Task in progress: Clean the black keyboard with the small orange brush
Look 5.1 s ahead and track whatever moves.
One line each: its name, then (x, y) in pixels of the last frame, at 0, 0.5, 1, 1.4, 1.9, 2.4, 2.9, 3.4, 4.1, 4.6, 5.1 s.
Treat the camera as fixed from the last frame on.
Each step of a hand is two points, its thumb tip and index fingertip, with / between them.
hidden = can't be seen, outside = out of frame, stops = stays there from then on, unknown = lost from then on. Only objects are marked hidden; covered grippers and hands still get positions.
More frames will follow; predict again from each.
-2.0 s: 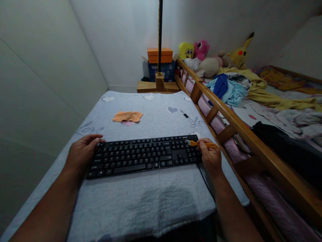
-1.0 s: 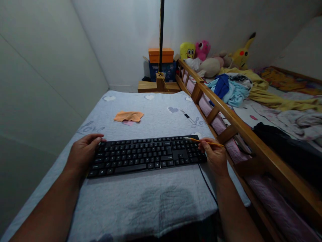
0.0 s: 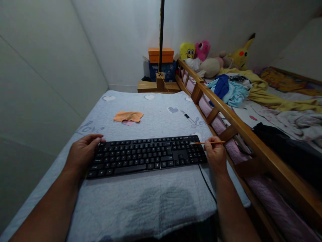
small orange brush: (207, 143) (207, 143) (207, 142) (214, 143) (203, 143) (214, 143) (202, 143) (211, 143) (204, 145) (218, 146) (203, 146)
right hand: (206, 141)/(206, 144) (207, 140)/(206, 145) (206, 141)/(206, 144) (213, 141)/(214, 144) (202, 141)/(201, 145) (212, 141)/(212, 143) (200, 141)/(200, 144) (210, 141)/(210, 143) (203, 142)/(203, 146) (216, 143)/(216, 145) (202, 142)/(202, 147)

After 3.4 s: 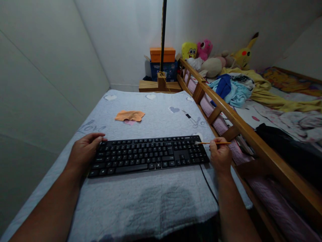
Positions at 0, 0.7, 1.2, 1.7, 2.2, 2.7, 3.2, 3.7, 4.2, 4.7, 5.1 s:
small orange brush: (213, 143) (206, 145) (220, 146) (205, 146) (216, 147) (207, 149) (216, 149) (219, 148) (224, 149) (210, 151) (206, 151)
right hand: (212, 141)/(212, 143) (205, 142)/(205, 146) (218, 143)/(218, 146) (204, 143)/(204, 147) (216, 144)/(216, 149) (206, 145)/(207, 150) (215, 146)/(215, 150) (218, 145)/(218, 149) (223, 146)/(223, 149) (209, 148)/(210, 151) (204, 148)/(206, 153)

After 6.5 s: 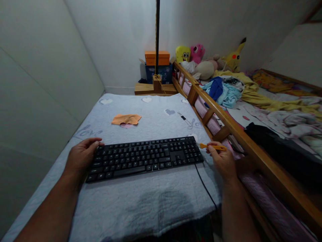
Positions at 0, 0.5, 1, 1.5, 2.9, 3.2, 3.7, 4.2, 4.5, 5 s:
small orange brush: (211, 147) (212, 149) (210, 144) (221, 153) (210, 142) (212, 145) (222, 151) (196, 132) (194, 133) (202, 131)
right hand: (209, 145)/(207, 146) (211, 146)/(209, 148) (209, 143)/(206, 144) (218, 148)/(216, 152) (208, 140)/(206, 142) (210, 143)/(207, 146) (218, 146)/(217, 150) (195, 130)/(194, 133) (191, 129)/(191, 132) (201, 128)/(200, 131)

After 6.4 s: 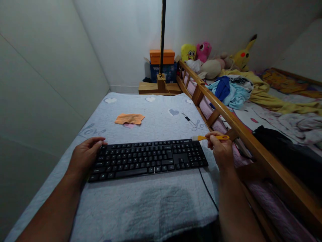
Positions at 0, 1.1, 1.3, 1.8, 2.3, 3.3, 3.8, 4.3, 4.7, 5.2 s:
small orange brush: (210, 138) (196, 146) (197, 146) (196, 146) (197, 150) (199, 156) (201, 156) (203, 160) (205, 164) (214, 168)
right hand: (211, 135)/(205, 137) (195, 144)/(192, 148) (196, 144)/(192, 148) (195, 145)/(191, 149) (197, 147)/(192, 152) (199, 151)/(195, 158) (201, 153)/(196, 158) (203, 156)/(199, 162) (205, 159)/(200, 165) (213, 167)/(207, 169)

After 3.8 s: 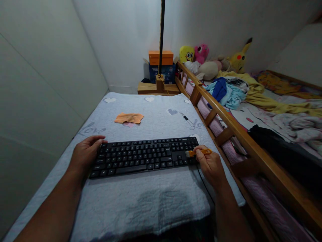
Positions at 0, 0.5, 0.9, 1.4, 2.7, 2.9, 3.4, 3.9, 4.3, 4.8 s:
small orange brush: (198, 153) (200, 156) (202, 160) (210, 164) (210, 165) (208, 164) (208, 164) (209, 164) (220, 164) (217, 164)
right hand: (198, 150)/(193, 154) (201, 152)/(196, 158) (202, 155)/(197, 161) (209, 163)/(204, 165) (208, 163)/(203, 167) (207, 162)/(203, 166) (208, 162)/(203, 165) (209, 162)/(204, 167) (218, 161)/(213, 164) (215, 162)/(211, 165)

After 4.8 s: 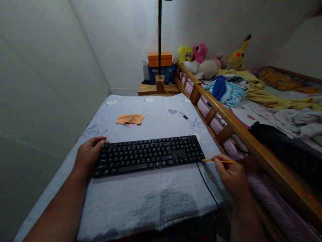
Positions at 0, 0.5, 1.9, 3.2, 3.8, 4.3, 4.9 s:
small orange brush: (217, 161) (201, 158) (196, 160) (194, 156) (188, 157) (190, 158) (191, 154)
right hand: (215, 159)/(211, 162) (199, 155)/(194, 159) (194, 156)/(192, 166) (193, 154)/(189, 159) (185, 155)/(182, 161) (187, 155)/(184, 159) (188, 151)/(186, 156)

